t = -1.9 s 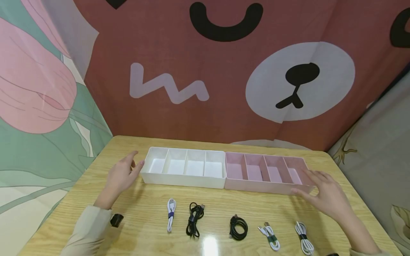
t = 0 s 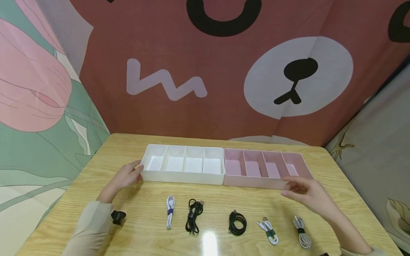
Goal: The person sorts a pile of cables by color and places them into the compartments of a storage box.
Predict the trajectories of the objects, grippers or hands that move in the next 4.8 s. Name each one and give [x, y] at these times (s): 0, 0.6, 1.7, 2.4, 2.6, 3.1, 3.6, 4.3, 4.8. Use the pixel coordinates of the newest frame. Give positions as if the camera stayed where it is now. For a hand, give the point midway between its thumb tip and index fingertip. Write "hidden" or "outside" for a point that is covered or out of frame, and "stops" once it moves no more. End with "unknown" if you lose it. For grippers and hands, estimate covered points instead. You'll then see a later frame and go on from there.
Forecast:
right hand: [284, 186] [280, 190] [270, 196] [263, 199] [261, 200] [259, 201] [254, 205] [248, 210] [246, 213]

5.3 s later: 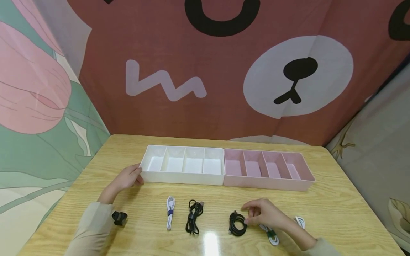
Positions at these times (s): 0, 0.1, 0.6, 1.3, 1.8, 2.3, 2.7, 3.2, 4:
round coiled black cable: [238, 224] [238, 224] [238, 224] [238, 224] [239, 223] [239, 223] [239, 224] [240, 220] [241, 215]

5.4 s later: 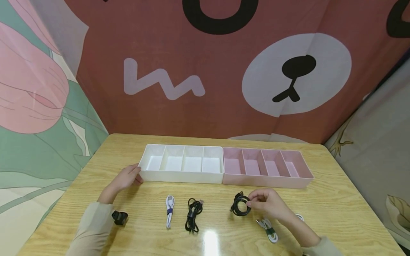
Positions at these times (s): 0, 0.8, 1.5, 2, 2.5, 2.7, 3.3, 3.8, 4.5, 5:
round coiled black cable: [241, 205] [243, 203] [243, 200] [244, 193] [245, 187] [246, 185] [246, 179] [247, 173] [246, 166] [244, 164]
right hand: [250, 204] [252, 201] [253, 199] [254, 193] [255, 187] [255, 184] [255, 178] [256, 173] [255, 166] [254, 163]

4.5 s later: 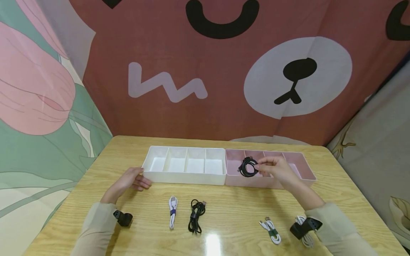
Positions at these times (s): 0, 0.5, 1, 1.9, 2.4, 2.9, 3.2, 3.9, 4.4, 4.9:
round coiled black cable: [249, 167] [247, 164] [244, 163] [240, 160] [239, 161] [239, 161] [236, 166] stops
right hand: [257, 166] [256, 164] [253, 162] [249, 160] [247, 160] stops

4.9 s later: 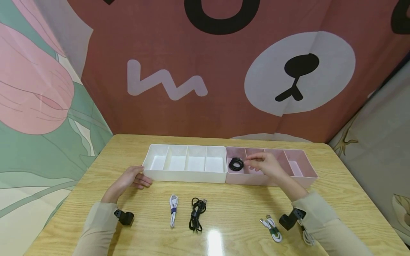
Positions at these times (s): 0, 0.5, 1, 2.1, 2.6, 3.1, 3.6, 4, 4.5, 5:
right hand: [248, 161] [247, 163] [247, 166] [242, 172] [241, 175] [238, 178] [235, 179] [232, 181] [228, 183] [225, 184]

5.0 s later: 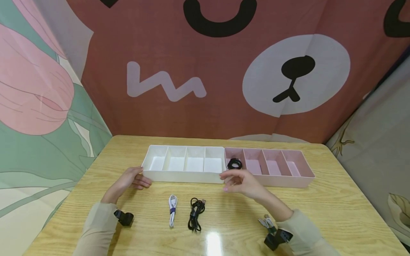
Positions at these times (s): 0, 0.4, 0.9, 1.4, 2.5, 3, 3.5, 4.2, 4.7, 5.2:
right hand: [223, 183] [221, 185] [217, 186] [213, 192] [209, 197] [206, 199] [205, 202] [203, 204] [201, 206] [202, 207]

